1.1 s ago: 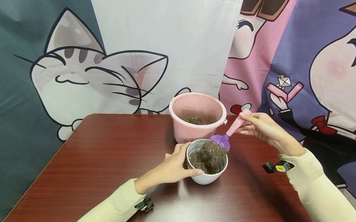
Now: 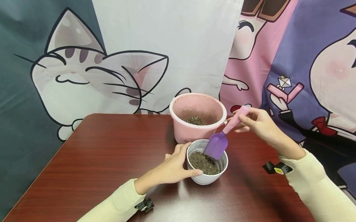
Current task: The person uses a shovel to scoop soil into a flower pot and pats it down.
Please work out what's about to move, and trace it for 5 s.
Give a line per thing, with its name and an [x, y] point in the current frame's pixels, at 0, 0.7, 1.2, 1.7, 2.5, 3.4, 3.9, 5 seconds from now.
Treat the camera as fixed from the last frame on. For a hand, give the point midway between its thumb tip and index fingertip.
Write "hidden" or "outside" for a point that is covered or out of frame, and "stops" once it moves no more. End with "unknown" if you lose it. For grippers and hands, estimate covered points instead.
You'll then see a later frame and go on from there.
purple shovel with pink handle: [224, 134] [222, 135] [224, 130] [226, 115] [205, 100] [193, 112] [191, 113] [189, 115]
left hand: [197, 157] [197, 157] [192, 146] [178, 118] [175, 112] stops
right hand: [235, 118] [233, 118] [236, 113] [240, 95] [217, 89] [197, 100] [193, 102] [190, 109]

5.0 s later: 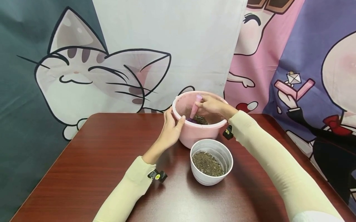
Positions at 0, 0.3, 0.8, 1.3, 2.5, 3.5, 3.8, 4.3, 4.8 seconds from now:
purple shovel with pink handle: [192, 114] [192, 115] [196, 115] [198, 115] [203, 111] [212, 106] [216, 106] [227, 111] [236, 128]
left hand: [178, 111] [178, 111] [177, 111] [178, 111] [176, 110] [183, 129] [191, 139] [202, 155] [204, 158]
right hand: [193, 108] [193, 109] [196, 110] [198, 108] [210, 95] [225, 93] [229, 94] [242, 96] [255, 112]

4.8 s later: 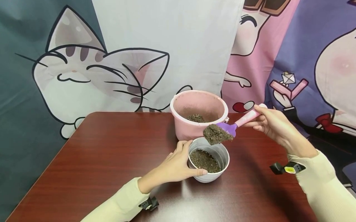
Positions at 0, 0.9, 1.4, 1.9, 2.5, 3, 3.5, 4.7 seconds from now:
purple shovel with pink handle: [233, 126] [234, 135] [232, 134] [228, 133] [225, 133] [227, 127] [226, 99] [194, 110]
left hand: [202, 155] [201, 155] [201, 155] [201, 156] [201, 156] [196, 148] [178, 119] [177, 113]
right hand: [251, 110] [249, 118] [248, 116] [244, 117] [241, 118] [244, 109] [245, 83] [199, 96]

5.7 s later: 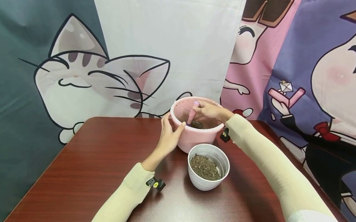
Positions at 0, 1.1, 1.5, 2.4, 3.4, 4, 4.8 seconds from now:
purple shovel with pink handle: [191, 118] [196, 120] [197, 121] [197, 118] [205, 112] [213, 111] [230, 126]
left hand: [177, 117] [177, 116] [177, 117] [178, 117] [177, 121] [182, 133] [200, 161]
right hand: [191, 113] [194, 115] [198, 107] [203, 102] [215, 99] [225, 97] [242, 109]

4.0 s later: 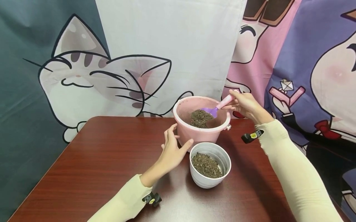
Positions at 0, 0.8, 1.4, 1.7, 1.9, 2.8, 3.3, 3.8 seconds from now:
purple shovel with pink handle: [215, 110] [231, 125] [232, 140] [232, 140] [232, 140] [229, 138] [227, 136] [226, 135]
left hand: [184, 132] [201, 159] stops
right hand: [226, 96] [243, 108] [245, 121] [245, 120] [246, 120] [244, 117] stops

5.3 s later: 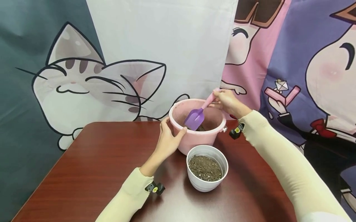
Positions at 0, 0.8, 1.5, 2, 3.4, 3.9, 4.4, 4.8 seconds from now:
purple shovel with pink handle: [201, 110] [191, 116] [187, 118] [187, 119] [195, 122] [195, 121] [196, 121] [199, 118]
right hand: [211, 92] [195, 102] [188, 109] [189, 110] [191, 117] [194, 110] [200, 106] [206, 101]

